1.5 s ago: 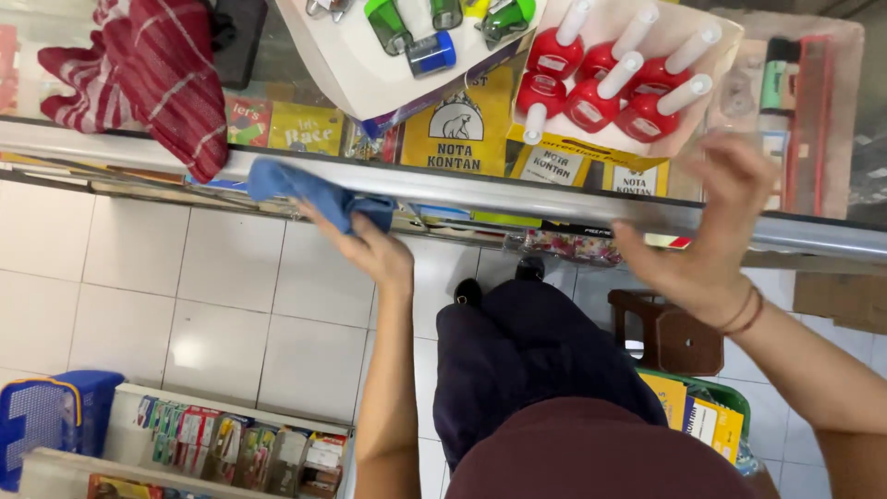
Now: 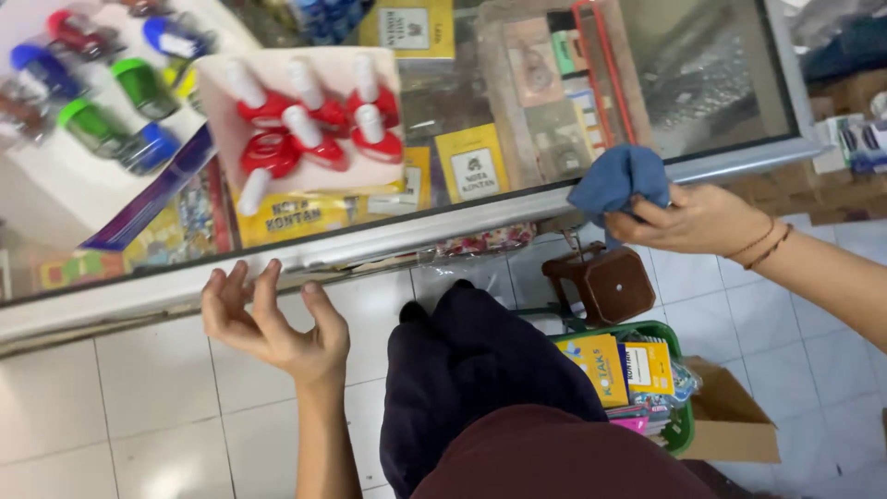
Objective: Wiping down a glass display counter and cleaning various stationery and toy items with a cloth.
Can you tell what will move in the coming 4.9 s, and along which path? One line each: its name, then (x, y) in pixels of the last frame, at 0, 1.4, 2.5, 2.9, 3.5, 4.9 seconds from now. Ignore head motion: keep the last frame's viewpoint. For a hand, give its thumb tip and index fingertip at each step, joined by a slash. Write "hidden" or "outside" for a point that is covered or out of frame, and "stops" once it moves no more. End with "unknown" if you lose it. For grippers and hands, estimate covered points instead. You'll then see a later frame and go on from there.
blue cloth: (621, 186) (582, 258) (608, 34) outside outside (749, 176)
left hand: (300, 283)/(272, 266) (550, 287)/(550, 188) (634, 68)/(618, 9) outside outside (750, 193)/(786, 162)
right hand: (635, 219)/(611, 213) (629, 272)/(601, 225) (660, 63)/(629, 3) outside outside (827, 201)/(793, 186)

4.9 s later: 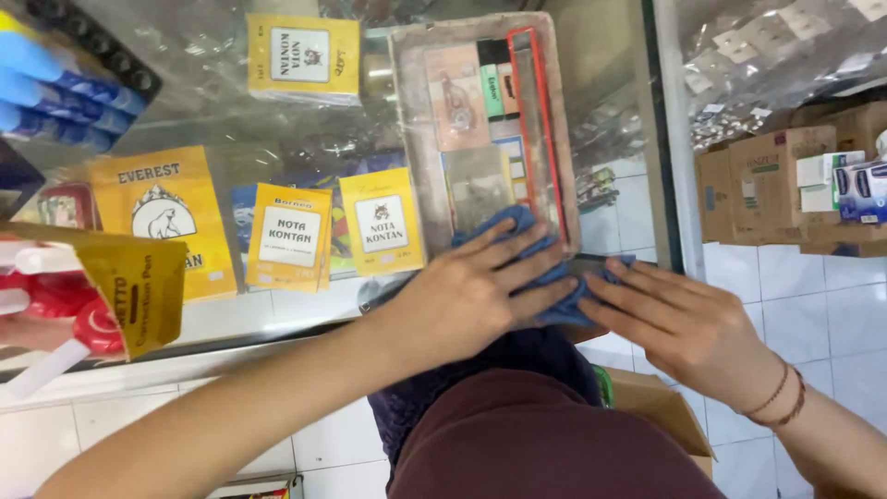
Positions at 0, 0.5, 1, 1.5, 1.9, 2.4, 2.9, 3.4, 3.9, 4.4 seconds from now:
blue cloth: (547, 270) (393, 355) (270, 283) outside outside stops
red checked cloth: outside outside outside outside outside outside (258, 253) (446, 198) outside outside
left hand: (523, 304)/(564, 271) (309, 417)/(321, 389) outside outside outside outside (98, 359)/(68, 255) (409, 269)/(415, 189) outside unknown
right hand: (628, 311)/(588, 291) (404, 388)/(377, 373) (116, 397)/(91, 321) outside outside outside (423, 261)/(294, 209) (485, 261)/(432, 196) outside outside

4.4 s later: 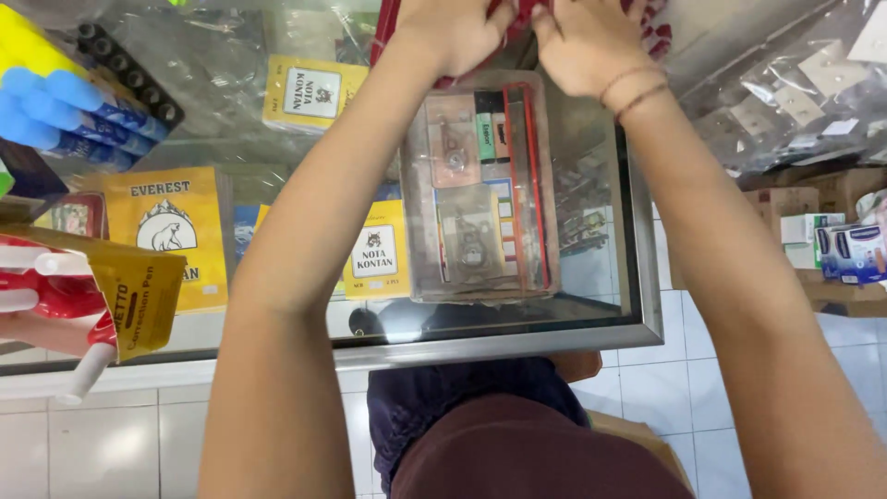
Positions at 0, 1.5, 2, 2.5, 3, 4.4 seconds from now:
red checked cloth: (520, 21) (405, 103) (527, 315) (481, 348) (379, 363) outside
yellow box of red correction pens: (76, 298) (76, 298) (76, 298) (76, 298) (76, 298) (141, 237)
right hand: (541, 20)/(546, 15) (445, 111)/(436, 81) (570, 359)/(545, 329) (487, 353)/(479, 322) (423, 351)/(411, 327) (161, 342)/(105, 202)

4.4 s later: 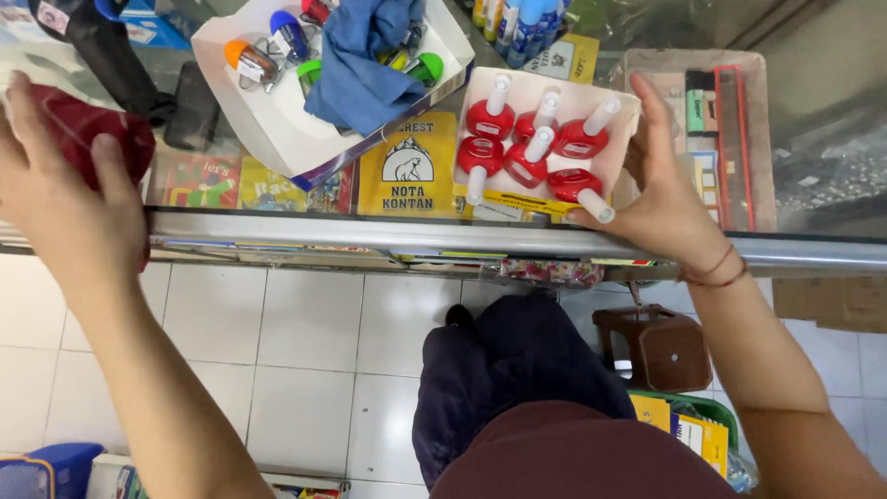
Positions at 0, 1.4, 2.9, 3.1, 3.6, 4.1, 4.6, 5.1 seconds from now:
yellow box of red correction pens: (543, 141) (642, 196) (655, 199) (654, 196) (653, 191) (665, 190) (736, 155) (852, 13)
left hand: (127, 170)/(62, 110) (602, 199)/(629, 165) (567, 274)/(593, 144) (566, 273)/(591, 141) (566, 267)/(589, 139) (572, 262)/(596, 140) (623, 238)/(668, 109) (736, 91)/outside
right hand: (572, 219)/(637, 79) (648, 229)/(657, 192) (676, 245)/(719, 141) (692, 210)/(729, 154) (684, 211)/(726, 157) (689, 233)/(718, 180) (759, 169)/(799, 130) (870, 24)/outside

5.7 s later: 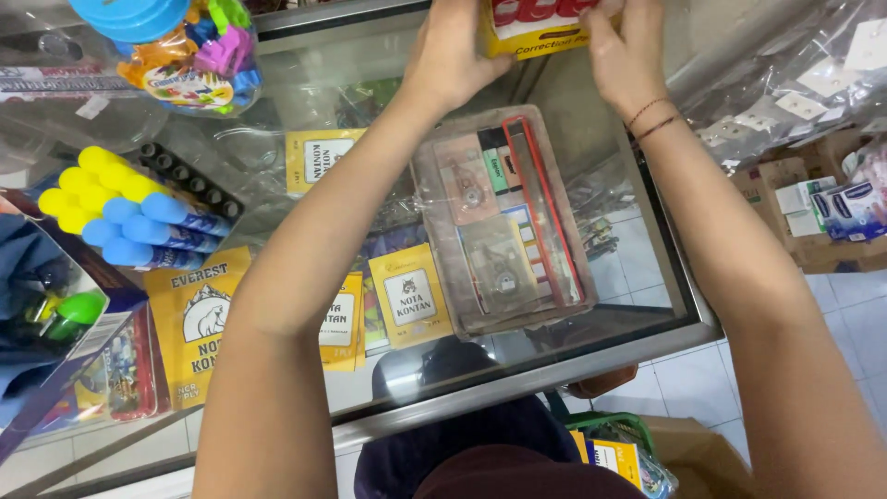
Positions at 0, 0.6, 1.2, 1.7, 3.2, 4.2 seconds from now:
yellow box of red correction pens: (541, 19) (533, 1) (345, 102) (345, 102) (460, 39) (450, 21)
black tray of yellow and blue glue sticks: (139, 208) (139, 208) (164, 231) (257, 169) (376, 41) (345, 49)
left hand: (507, 59)/outside (411, 165)/(422, 53) (186, 256)/(128, 179) (246, 196)/(211, 98) (377, 65)/outside (358, 97)/(278, 5)
right hand: (593, 11)/outside (578, 38)/outside (302, 212)/(232, 135) (293, 211)/(292, 135) (490, 73)/(489, 24) (479, 74)/(472, 32)

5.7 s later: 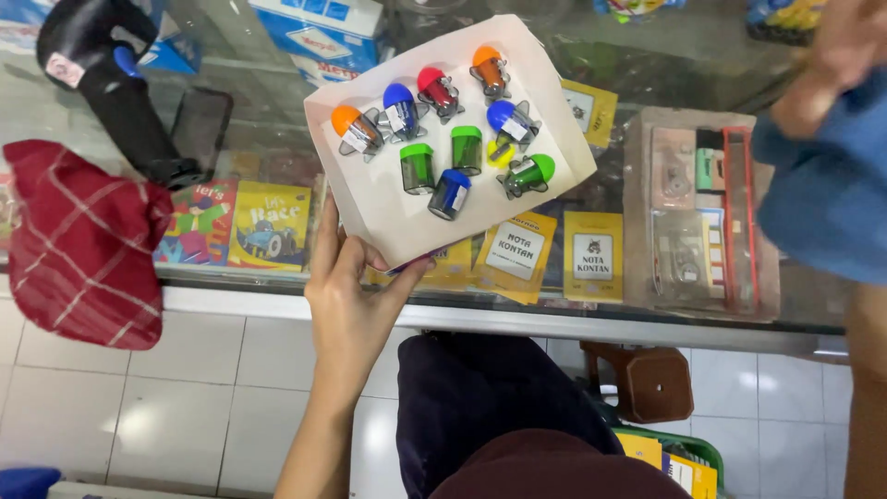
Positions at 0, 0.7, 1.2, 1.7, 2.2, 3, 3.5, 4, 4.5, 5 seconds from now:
blue cloth: (829, 187) (852, 316) outside outside outside (485, 293) (431, 340) (529, 297) (524, 343) hidden
red checked cloth: (86, 243) hidden hidden hidden hidden (6, 282) (321, 346) (546, 377) (544, 443) outside
white box of colourful sharpeners: (446, 141) (754, 166) (846, 168) (840, 152) (845, 171) (845, 171) (845, 171) (845, 171) hidden hidden
black barcode scanner: (118, 86) (118, 86) (118, 86) (118, 86) (118, 86) (118, 86) (118, 86) (125, 74) (210, 125) (590, 418)
left hand: (426, 260)/(374, 272) (710, 254)/(679, 233) (791, 242)/(779, 211) (793, 231)/(776, 192) (843, 403)/outside (114, 302)/outside (327, 399)/(296, 378) (174, 128)/(34, 19) (254, 188)/(227, 152) outside/(643, 468)
right hand: (789, 113)/(760, 99) (872, 274)/(886, 240) outside outside outside (483, 318)/(452, 295) (446, 371)/(443, 318) (577, 386)/(607, 347) (585, 443)/(588, 374) (644, 472)/(688, 456)

